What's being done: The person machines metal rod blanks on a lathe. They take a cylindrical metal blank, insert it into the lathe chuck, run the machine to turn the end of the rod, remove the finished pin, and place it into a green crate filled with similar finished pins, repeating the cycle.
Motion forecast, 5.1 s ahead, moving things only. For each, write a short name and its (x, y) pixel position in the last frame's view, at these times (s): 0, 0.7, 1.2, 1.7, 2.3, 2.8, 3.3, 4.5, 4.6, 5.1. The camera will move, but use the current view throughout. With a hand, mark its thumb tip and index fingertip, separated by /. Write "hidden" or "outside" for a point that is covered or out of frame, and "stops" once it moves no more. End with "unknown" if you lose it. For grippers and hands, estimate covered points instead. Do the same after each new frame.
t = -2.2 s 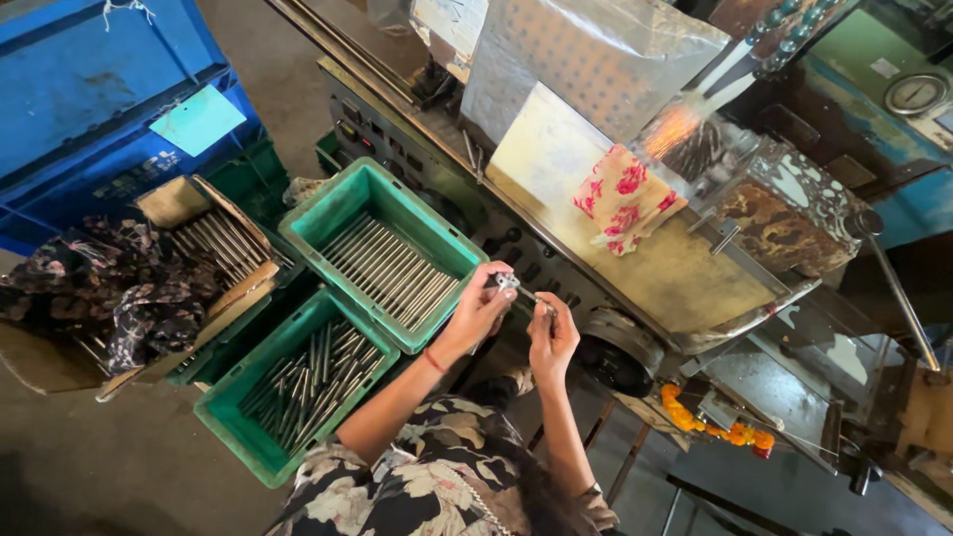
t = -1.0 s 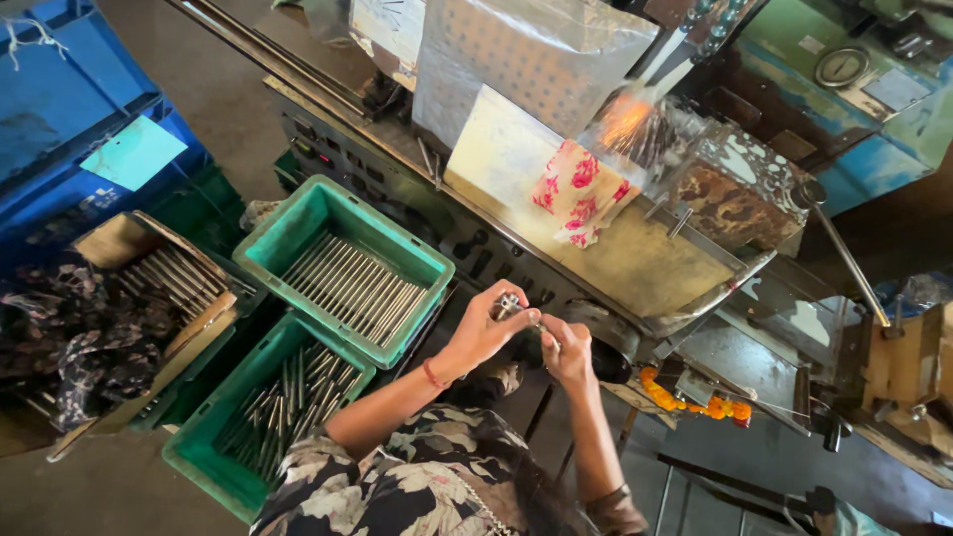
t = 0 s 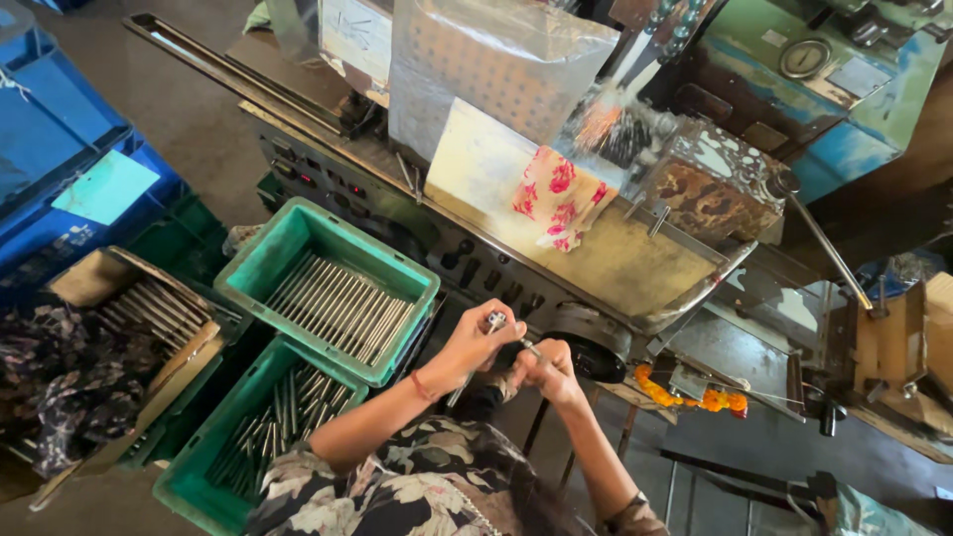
steel rod: (469, 375) (396, 345) (543, 223) (634, 128) (624, 121) (625, 119) (629, 116) (629, 85) stops
metal ring clamp with screw: (496, 320) (414, 275) (617, 116) hidden hidden hidden (673, 35) (658, 23) stops
long steel tailstock lever: (831, 253) (831, 253) (831, 253) (831, 253) (824, 231) (827, 226) (826, 221) (836, 207) stops
left hand: (521, 328)/(510, 331) (410, 269)/(402, 281) (615, 133)/(610, 138) (680, 41)/(655, 49) (672, 40)/(659, 43) (669, 38)/(656, 38) (676, 36)/(666, 36) (675, 30)/(647, 23) stops
right hand: (529, 355)/(527, 380) (564, 206)/(568, 211) (596, 201)/(598, 208) (882, 187)/(891, 209) (891, 194)/(878, 225) (894, 192)/(879, 222) (893, 196)/(879, 221) (899, 192)/(881, 222) (886, 200)/(873, 228) (883, 208)/(870, 234)

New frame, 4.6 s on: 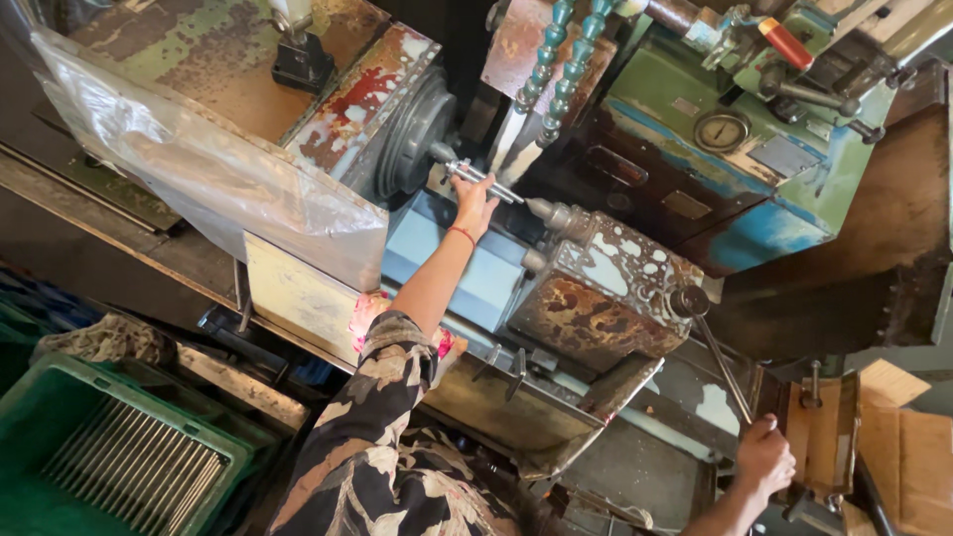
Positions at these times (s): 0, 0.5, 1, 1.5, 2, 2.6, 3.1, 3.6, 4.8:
steel rod: (484, 188) (481, 189) (483, 196) (502, 294) (167, 437) outside outside outside outside
metal ring clamp with screw: (462, 168) (457, 171) (458, 176) (432, 197) hidden hidden hidden hidden hidden
metal ring clamp with screw: (453, 170) (448, 171) (449, 175) (511, 268) (176, 416) outside outside outside outside
long steel tailstock lever: (725, 371) (721, 378) (727, 383) (727, 401) stops
left hand: (498, 166)/(467, 149) (493, 166)/(463, 152) (492, 167)/(462, 155) (527, 289)/(520, 286) (207, 417)/(202, 433) outside outside outside outside
right hand: (773, 406)/(760, 429) (766, 422)/(753, 444) (737, 453)/(771, 445) (573, 517)/(567, 521) outside outside outside outside outside

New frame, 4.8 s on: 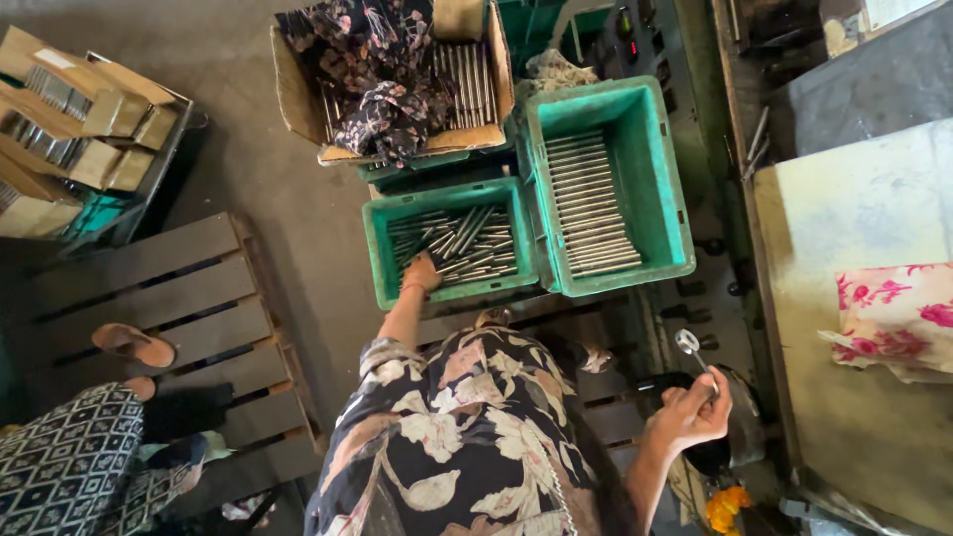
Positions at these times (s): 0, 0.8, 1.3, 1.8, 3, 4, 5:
steel rod: hidden (540, 277) (622, 353) (662, 359) (637, 412) (557, 321) (736, 327)
metal ring clamp with screw: (686, 341) (650, 328) (672, 335) (675, 349) (719, 402) (600, 289) (799, 313)
small metal wrench: hidden hidden hidden hidden (716, 460) (646, 429) hidden
left hand: (447, 268)/(426, 241) (550, 266)/(548, 263) (662, 349)/(680, 327) (688, 390)/(687, 367) (729, 431)/(720, 421) (611, 280)/(592, 290) (813, 326)/(796, 320)
right hand: (707, 374)/(707, 369) (674, 362)/(678, 352) (689, 381)/(693, 368) (701, 388)/(675, 390) (694, 465)/(677, 452) (640, 413)/(630, 431) (941, 495)/(924, 519)

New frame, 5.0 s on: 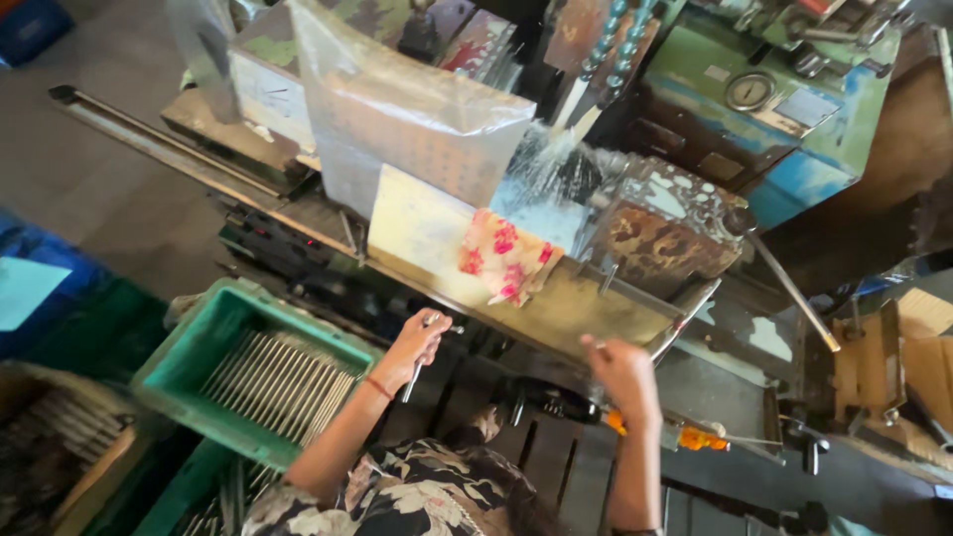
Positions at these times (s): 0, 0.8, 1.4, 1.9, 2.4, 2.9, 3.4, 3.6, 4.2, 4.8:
steel rod: hidden (609, 117) (599, 111) (590, 110) (600, 120) (607, 111) (588, 118) (579, 117) (581, 117) (570, 175)
steel rod: (415, 369) (590, 162) (582, 161) (579, 157) (585, 152) (601, 121) (585, 127) (578, 126) (583, 122) (570, 136)
metal ring clamp with screw: hidden hidden hidden (566, 93) (578, 104) (587, 90) (568, 103) (560, 102) (558, 104) (575, 135)
metal ring clamp with screw: (435, 322) hidden hidden hidden (593, 105) (598, 86) (577, 96) (573, 96) (571, 95) (579, 95)
long steel tailstock lever: (794, 292) (797, 251) (788, 252) (788, 252) (790, 249) (793, 246) (793, 247) (792, 249) (793, 258) (798, 285)
left hand: (448, 321)/(441, 326) (613, 102)/(605, 108) (597, 91)/(596, 93) (596, 94)/(587, 92) (599, 87)/(597, 96) (617, 88)/(599, 81) (598, 95)/(576, 91) (590, 92)/(573, 89) (583, 88)/(568, 90) (589, 138)/(586, 154)
right hand: (586, 340)/(602, 358) (840, 253)/(838, 278) (845, 258)/(837, 284) (844, 257)/(833, 283) (848, 253)/(841, 274) (856, 248)/(839, 274) (856, 248)/(836, 277) (856, 249)/(836, 277) (852, 268)/(850, 282) (674, 392)/(651, 397)

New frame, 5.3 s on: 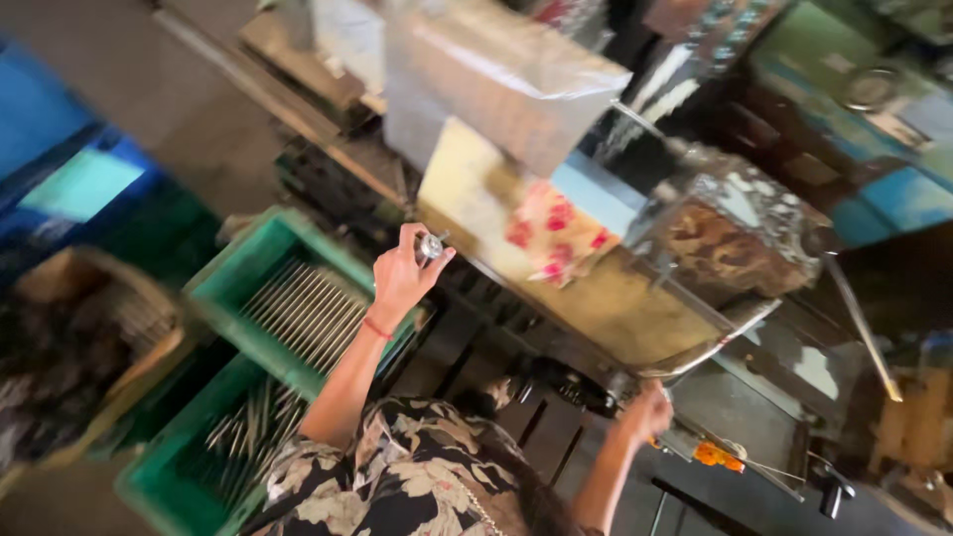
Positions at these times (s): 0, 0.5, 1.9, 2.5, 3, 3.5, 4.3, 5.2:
steel rod: (423, 259) (335, 323) (361, 349) stops
steel rod: hidden hidden hidden hidden (203, 458) (210, 457) (335, 409) (320, 442)
metal ring clamp with screw: (429, 246) (301, 334) (400, 324) (392, 358) (388, 370) (399, 384) (354, 367) (360, 379)
left hand: (448, 248)/(425, 243) (331, 315)/(326, 341) (308, 357)/(316, 355) (229, 424)/(228, 423) (243, 471)/(261, 445) (197, 441)/(200, 434) (352, 388)/(361, 358) (374, 393)/(370, 391)
right hand: (659, 372)/(652, 374) (359, 334)/(357, 347) (432, 343)/(437, 339) (422, 373)/(423, 368) (420, 385)/(419, 377) (432, 403)/(430, 393) (392, 392)/(392, 379) (402, 395)/(408, 391)

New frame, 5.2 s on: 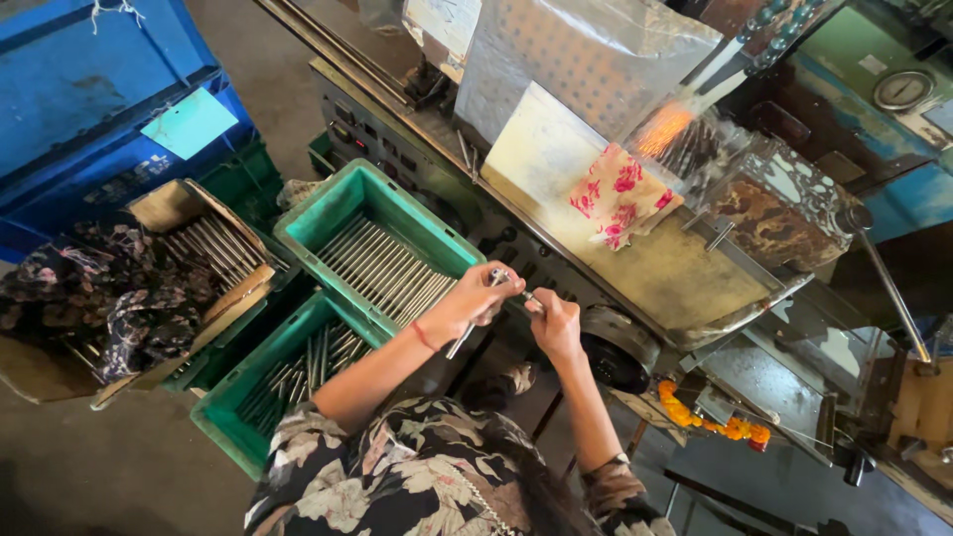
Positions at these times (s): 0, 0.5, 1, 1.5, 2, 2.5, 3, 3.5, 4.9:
steel rod: (468, 328) (514, 313) (552, 323) (498, 331) (497, 336) (530, 333) (594, 268) (739, 127) (773, 69)
metal ring clamp with screw: (499, 278) (523, 298) (570, 285) (533, 283) (533, 289) (561, 281) (629, 224) (751, 94) (760, 44)
long steel tailstock lever: (895, 296) (895, 296) (895, 296) (895, 296) (895, 296) (895, 296) (895, 296) (901, 237) (890, 270)
small metal wrench: hidden (567, 339) (496, 356) (558, 330) (566, 333) (598, 328) (645, 281) hidden hidden
left hand: (520, 285)/(512, 286) (553, 313)/(541, 305) (590, 292)/(578, 287) (547, 286)/(542, 297) (551, 302)/(542, 301) (586, 288)/(573, 292) (656, 230)/(642, 234) (776, 80)/(763, 89) (783, 51)/(765, 41)
right hand: (531, 297)/(537, 294) (555, 327)/(555, 317) (486, 364)/(490, 373) (547, 348)/(562, 353) (550, 343)/(553, 349) (591, 332)/(577, 348) (645, 272)/(628, 295) (944, 217)/(939, 229) outside/(951, 284)

